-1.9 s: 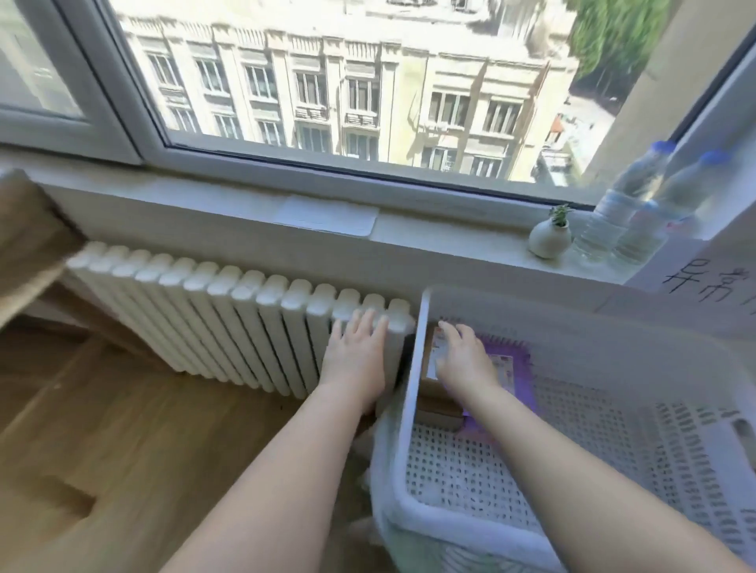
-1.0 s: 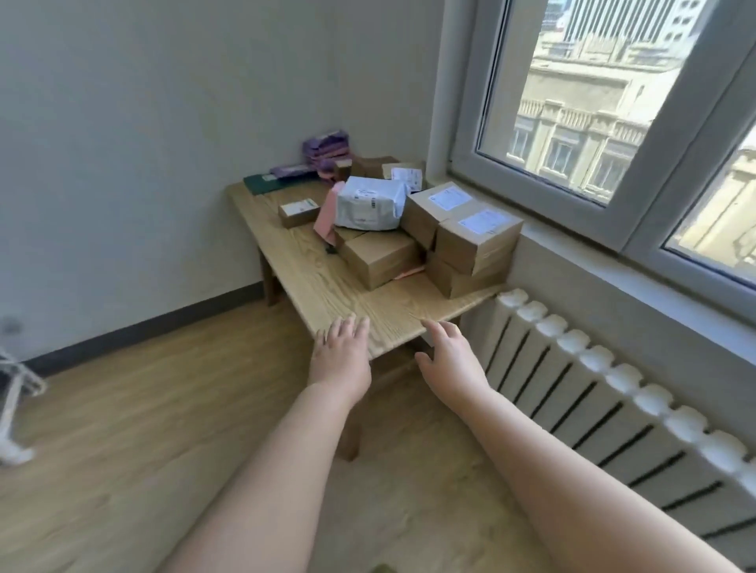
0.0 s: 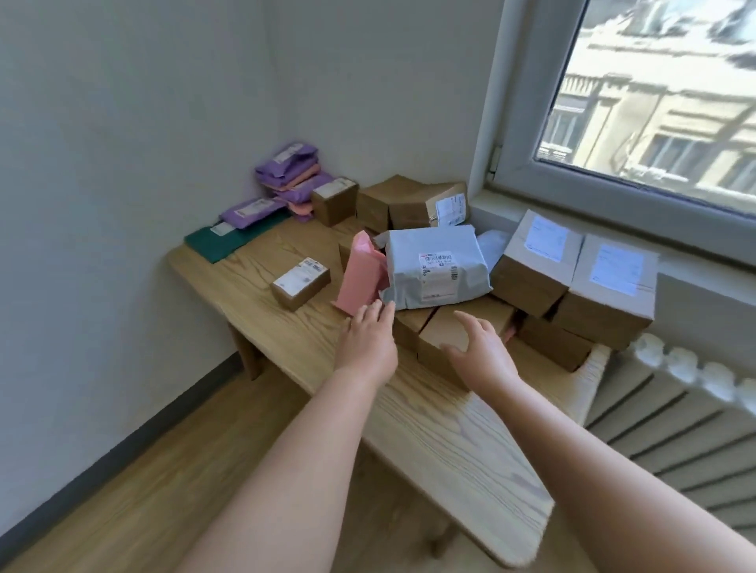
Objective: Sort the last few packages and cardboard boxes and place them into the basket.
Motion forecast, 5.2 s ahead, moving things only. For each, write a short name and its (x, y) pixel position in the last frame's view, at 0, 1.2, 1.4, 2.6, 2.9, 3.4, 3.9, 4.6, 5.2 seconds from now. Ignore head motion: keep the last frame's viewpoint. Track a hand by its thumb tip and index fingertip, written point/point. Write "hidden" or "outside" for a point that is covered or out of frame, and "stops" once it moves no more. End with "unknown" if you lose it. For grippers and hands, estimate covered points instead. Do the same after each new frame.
gray plastic mailer package: (435, 266) (426, 242) (417, 228) (437, 235) (413, 262) (414, 265) (439, 225) (418, 223) (428, 237)
left hand: (385, 330)/(387, 292) (391, 224)/(387, 236) (372, 223)/(382, 213) (381, 198)/(397, 206) (379, 170)/(389, 174) (380, 167)/(388, 168) (400, 183)/(415, 197) (375, 170)/(390, 188) (400, 170)/(409, 181)
right hand: (445, 340)/(458, 305) (455, 253)/(462, 257) (442, 239)/(446, 250) (456, 221)/(466, 226) (448, 246)/(441, 255) (447, 238)/(438, 254) (470, 207)/(469, 217) (446, 237)/(451, 245) (470, 217)/(460, 231)

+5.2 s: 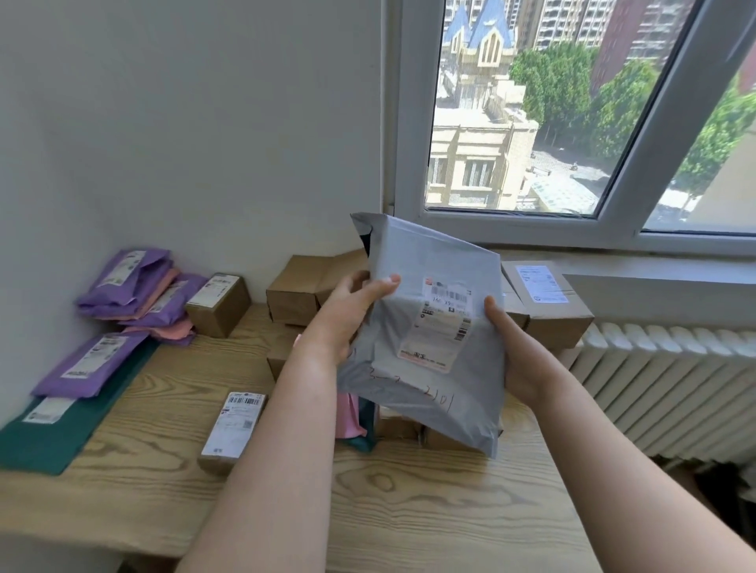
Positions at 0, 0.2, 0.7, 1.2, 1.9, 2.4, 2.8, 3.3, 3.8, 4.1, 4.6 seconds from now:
gray plastic mailer package: (428, 328) (444, 330) (451, 332) (419, 347) (439, 366) (437, 380) (435, 390) (405, 359) (386, 312) (392, 314) (396, 324)
left hand: (402, 276)/(382, 277) (387, 272)/(394, 286) (387, 357)/(393, 338) (380, 295)/(392, 304) (400, 314)/(361, 306) (387, 310)/(383, 313) (381, 328)/(375, 336) (405, 304)/(358, 283) (427, 318)/(394, 254) (436, 322)/(407, 256) (352, 263)/(321, 278)
right hand: (485, 299)/(458, 310) (509, 303)/(475, 312) (511, 308)/(480, 317) (470, 326)/(451, 330) (485, 311)/(467, 321) (475, 316)/(467, 315) (493, 288)/(494, 280) (509, 285)/(504, 278) (438, 294)/(447, 282) (467, 277)/(465, 282) (466, 305)/(494, 292)

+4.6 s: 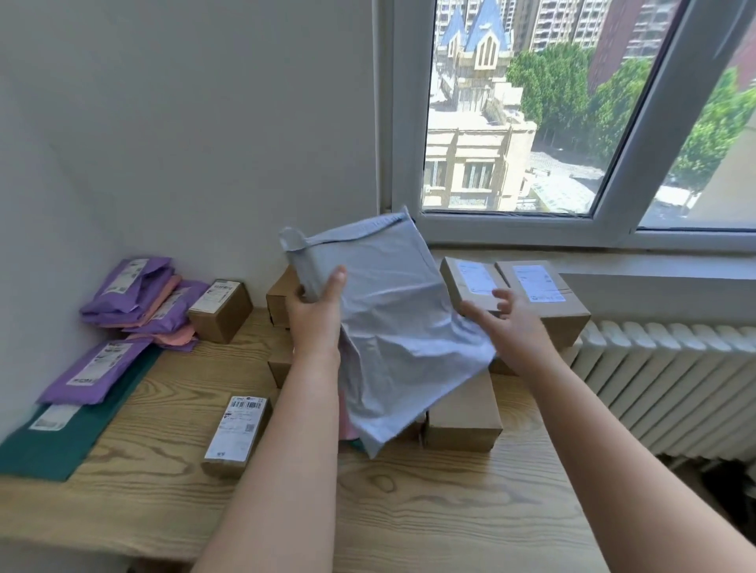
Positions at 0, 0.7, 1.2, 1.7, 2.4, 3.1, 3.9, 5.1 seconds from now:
gray plastic mailer package: (392, 325) (370, 303) (376, 309) (351, 336) (393, 348) (394, 332) (330, 352) (164, 357)
left hand: (348, 266)/(318, 281) (302, 277)/(305, 298) (348, 297)/(320, 306) (316, 319)/(313, 334) (318, 327)/(323, 335) (324, 300)/(327, 330) (255, 344)/(263, 328) (90, 338)/(126, 358)
right hand: (460, 304)/(488, 291) (463, 327)/(451, 318) (415, 296)/(421, 269) (400, 320)/(375, 305) (424, 333)/(427, 344) (433, 323)/(436, 331) (366, 321)/(370, 341) (216, 309)/(240, 330)

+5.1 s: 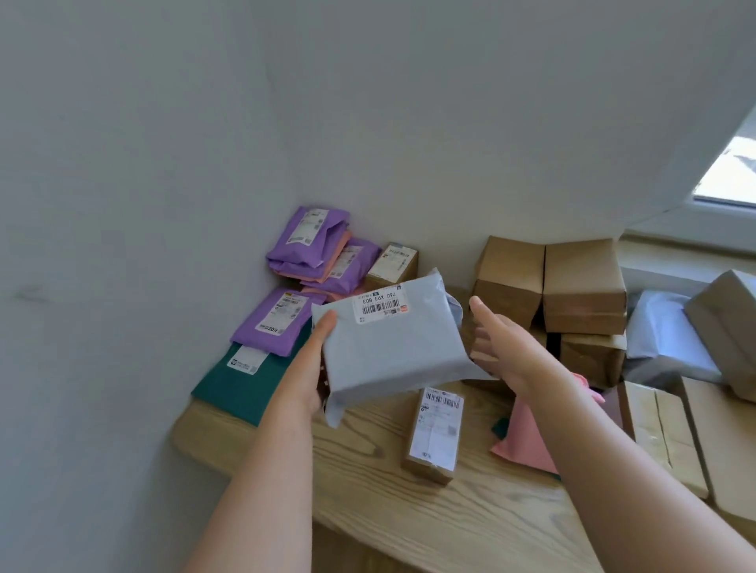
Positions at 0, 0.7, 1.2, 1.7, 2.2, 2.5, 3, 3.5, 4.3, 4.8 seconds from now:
gray plastic mailer package: (390, 340) (353, 341) (329, 329) stops
small flat cardboard box with white label: (435, 434) (435, 434) (435, 434) (435, 434) (435, 431) (430, 392) (418, 358) (416, 414) (408, 436) (407, 439)
left hand: (342, 313)/(354, 335) (324, 341)/(330, 362) (301, 336)/(307, 372) (383, 392)/(378, 404) (423, 423)/(417, 430) (426, 400)/(410, 395) (418, 365)/(409, 344) (402, 412)/(411, 397) (380, 436)/(385, 423) (400, 439)/(389, 433)
right hand: (467, 301)/(469, 324) (368, 335)/(381, 326) (344, 331)/(352, 313) (453, 369)/(456, 356) (449, 442)/(452, 430) (443, 406)/(455, 397) (421, 383)/(440, 346) (407, 425)/(441, 398) (414, 454)/(424, 448) (414, 455)/(423, 448)

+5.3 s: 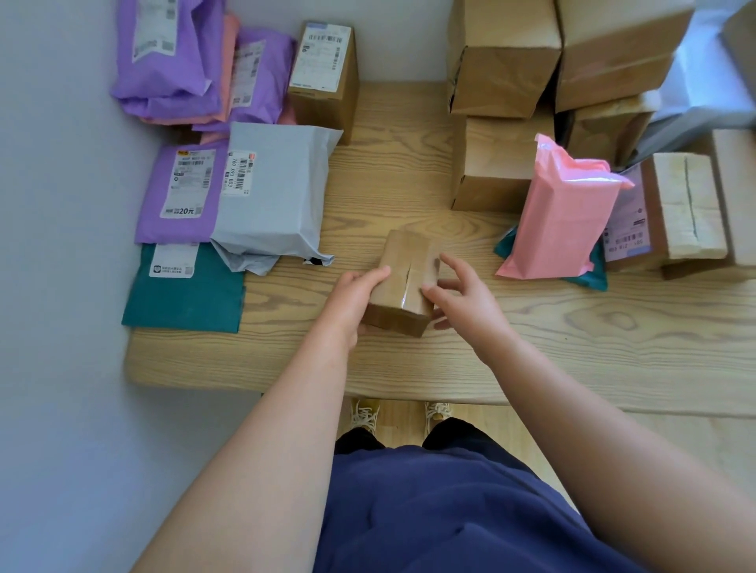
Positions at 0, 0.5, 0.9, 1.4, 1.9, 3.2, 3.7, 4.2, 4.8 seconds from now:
small flat cardboard box with white label: (403, 281) (414, 263) (416, 257) (417, 264) (422, 255) (317, 41) (308, 24) stops
taped brown cardboard box with shipping label: (620, 50) (620, 50) (620, 50) (620, 50) (620, 50) (620, 50) (620, 50) (620, 50) (612, 24)
left hand: (391, 268)/(380, 278) (409, 247)/(403, 260) (414, 230)/(405, 249) (372, 221)/(396, 257) (399, 284)/(397, 263) (305, 53)/(300, 47) (291, 43)/(262, 31) outside (609, 44)/(577, 19)
right hand: (423, 283)/(439, 252) (422, 252)/(423, 252) (424, 239)/(427, 246) (433, 255)/(431, 250) (451, 244)/(461, 236) (329, 51)/(342, 67) (333, 44)/(349, 47) outside outside

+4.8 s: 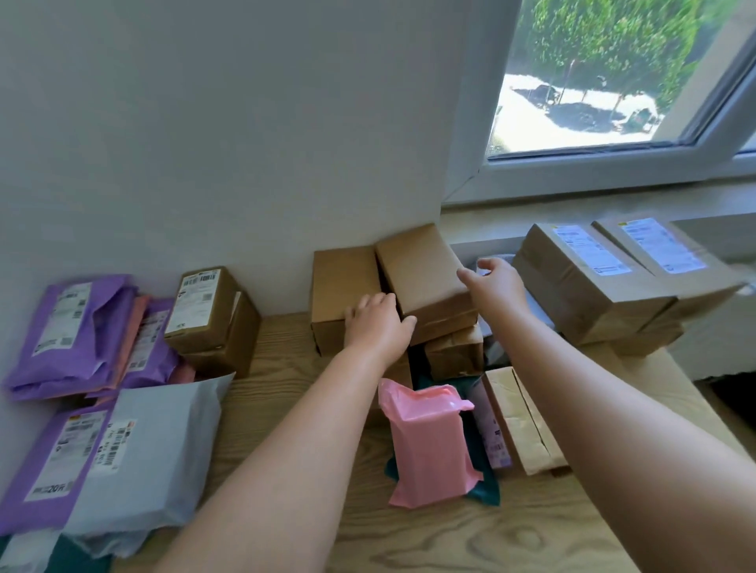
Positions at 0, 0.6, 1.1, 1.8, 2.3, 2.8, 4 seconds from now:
taped brown cardboard box with shipping label: (425, 281) (441, 260) (343, 309) (291, 533) (298, 528) (281, 526) (297, 524)
left hand: (409, 312)/(390, 291) (398, 256)/(413, 248) (288, 341)/(291, 338) (256, 565)/(243, 538) (263, 566)/(247, 529) (224, 558)/(223, 554) (256, 561)/(249, 544)
right hand: (462, 266)/(478, 260) (481, 268)/(487, 271) (400, 363)/(398, 328) (265, 556)/(291, 548) (278, 557)/(300, 535) (309, 548)/(320, 517) (283, 566)/(304, 530)

